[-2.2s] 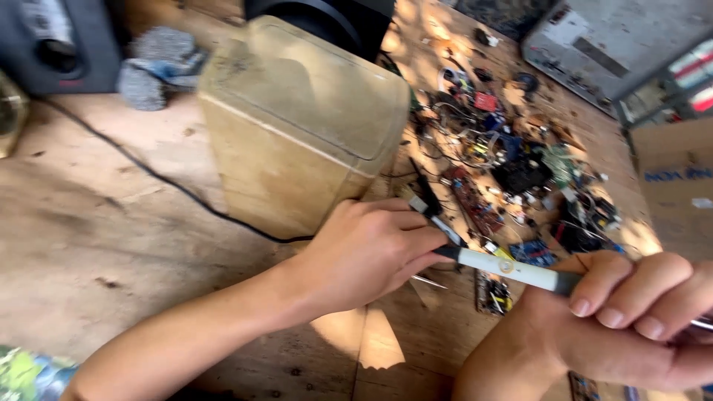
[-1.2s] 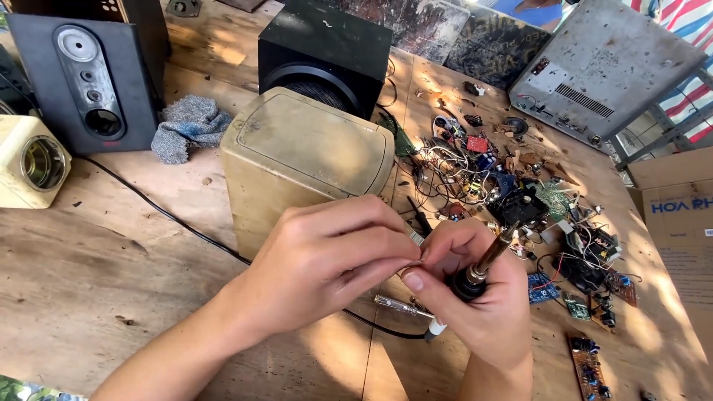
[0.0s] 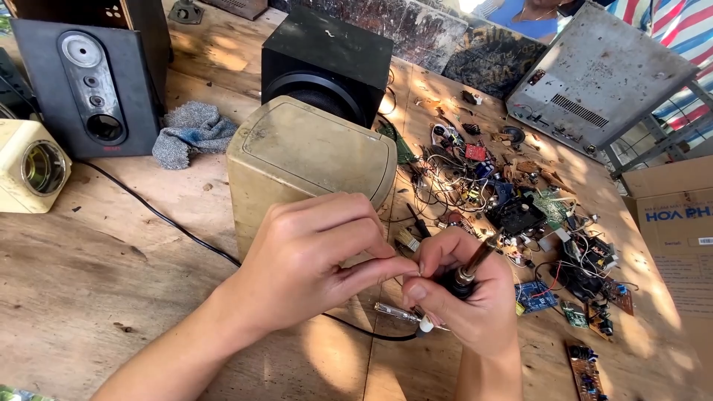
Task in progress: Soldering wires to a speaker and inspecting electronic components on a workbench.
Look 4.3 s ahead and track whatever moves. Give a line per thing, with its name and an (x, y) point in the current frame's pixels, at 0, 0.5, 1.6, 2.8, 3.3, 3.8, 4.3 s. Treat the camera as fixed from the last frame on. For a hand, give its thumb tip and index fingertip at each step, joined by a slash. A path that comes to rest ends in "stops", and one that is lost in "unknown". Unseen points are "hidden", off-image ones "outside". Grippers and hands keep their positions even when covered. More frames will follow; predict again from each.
soldering iron with white and grey handle: (455, 285) (452, 293) (450, 302) (450, 269) (445, 279) (442, 291) (440, 293)
thin dark wire: (417, 276) (424, 297) (423, 287) (412, 255) (420, 262) (426, 286) (426, 283)
left hand: (407, 263)/(379, 261) (412, 280)/(385, 273) (413, 272)/(383, 268) (406, 248)/(377, 253) (405, 249)/(376, 255) (410, 270)/(382, 266) (414, 271)/(383, 272)
right hand: (412, 289)/(427, 272) (414, 311)/(432, 291) (421, 295)/(435, 286) (434, 260)/(437, 251) (416, 271)/(433, 260) (423, 291)/(433, 276) (431, 289)/(438, 275)

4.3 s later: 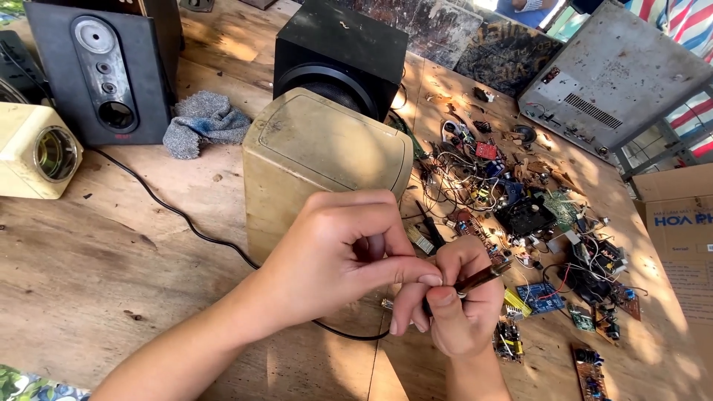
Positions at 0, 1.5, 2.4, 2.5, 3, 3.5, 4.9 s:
soldering iron with white and grey handle: (451, 294) (475, 284) (471, 293) (471, 293) (471, 294) (468, 292) (458, 284)
thin dark wire: (439, 283) (442, 269) (440, 267) (439, 268) (439, 270) (436, 269) (368, 261)
left hand: (429, 270)/(397, 271) (434, 262)/(437, 254) (433, 267)/(424, 275) (433, 271)/(423, 278) (431, 279)/(410, 291) (423, 266)/(404, 281) (427, 278)/(414, 276)
right hand: (444, 289)/(449, 276) (448, 274)/(449, 252) (442, 278)/(438, 257) (442, 279)/(438, 259) (444, 282)/(439, 266) (438, 280)/(429, 260) (419, 268)/(409, 250)

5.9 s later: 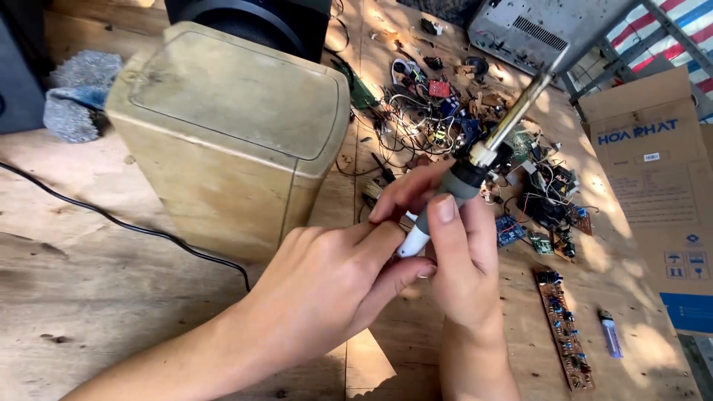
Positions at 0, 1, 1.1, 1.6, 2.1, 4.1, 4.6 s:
soldering iron with white and grey handle: (459, 185) (371, 244) (363, 240) (295, 179) outside hidden (24, 165)
tall beige speaker cabinet: (232, 139) (232, 139) (232, 139) (232, 139) (232, 139) (232, 139) (257, 170)
left hand: (420, 270)/(387, 261) (351, 154)/(288, 124) (361, 167)/(288, 130) (410, 298)/(339, 278) (31, 151)/outside unknown
right hand: (442, 203)/(404, 191) (364, 266)/(366, 252) (360, 265)/(358, 244) (378, 268)/(388, 216) (372, 268)/(427, 234) (266, 347)/(266, 257) (294, 277)/(349, 207)

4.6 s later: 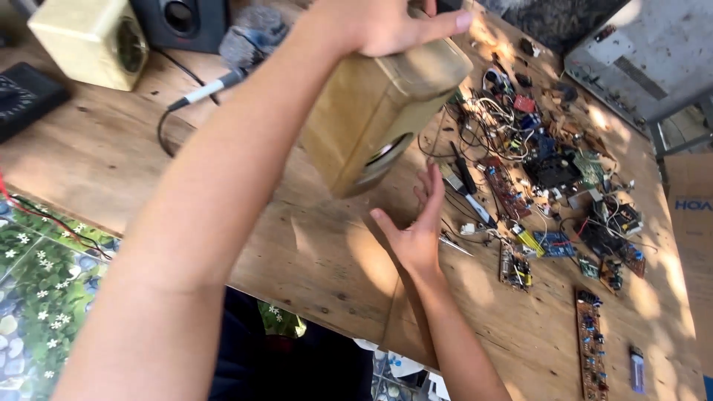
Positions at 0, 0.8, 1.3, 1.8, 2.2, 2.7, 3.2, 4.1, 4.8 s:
tall beige speaker cabinet: (379, 111) (385, 106) (398, 101) (404, 125) (450, 129) outside outside outside outside
left hand: (466, 25)/(431, 19) (459, 101)/(416, 68) (464, 115)/(418, 13) (491, 175)/(463, 35) (453, 213)/(438, 61) (202, 146)/(146, 98) (208, 153)/(134, 89) (207, 155)/(140, 91) (210, 154)/(139, 91)
right hand: (373, 212)/(433, 167) (353, 171)/(410, 132) (339, 179)/(428, 137) (355, 179)/(425, 145) (381, 192)/(418, 168) outside outside outside outside

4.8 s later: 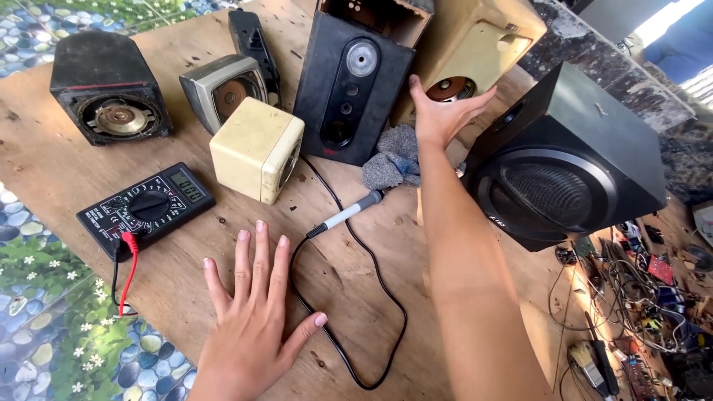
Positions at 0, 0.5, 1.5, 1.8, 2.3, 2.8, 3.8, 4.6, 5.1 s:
tall beige speaker cabinet: (468, 56) (522, 179) stops
black cube subwoofer: (563, 162) (563, 162) (536, 188) (530, 190) (553, 209) (568, 248) (549, 257) (528, 229) (540, 239)
small metal potentiometer: hidden (483, 271) (483, 271) (483, 271) (483, 271) (483, 271) (483, 271) (460, 305) (477, 354)
left hand: (325, 315)/(279, 240) (317, 324)/(267, 244) (551, 148)/(524, 129) (515, 169)/(500, 154) (519, 225)/(514, 188) (546, 258)/(536, 237) (555, 230)/(506, 226) (457, 324)/(447, 321) (458, 337)/(448, 334)
right hand: (414, 78)/(496, 89) (486, 65)/(572, 30) (631, 192)/(640, 175) (615, 218)/(602, 195) (616, 253)/(626, 223) (658, 294)/(641, 258) (680, 284)/(622, 276) (559, 299)/(599, 271) (553, 313)/(588, 282)

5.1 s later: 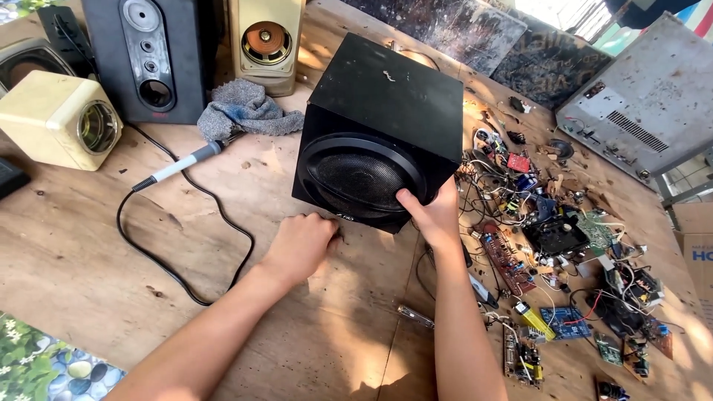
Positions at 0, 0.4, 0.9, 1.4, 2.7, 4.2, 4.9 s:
black cube subwoofer: (379, 134) (372, 137) (369, 146) (362, 138) (363, 142) (351, 148) (357, 146)
small metal potentiometer: (351, 251) (360, 283) (368, 288) (375, 293) (383, 221) (457, 170) (458, 168)
left hand: (333, 241)/(323, 241) (353, 288)/(342, 281) (365, 296)/(354, 285) (368, 302)/(363, 291) (364, 241)/(354, 237) (291, 160)/(268, 113) (283, 168)/(268, 117)
right hand: (396, 193)/(425, 159) (393, 192)/(420, 160) (382, 210)/(417, 172) (377, 209)/(413, 171) (391, 237)/(390, 209) (469, 183)/(462, 172) (469, 181)/(464, 174)

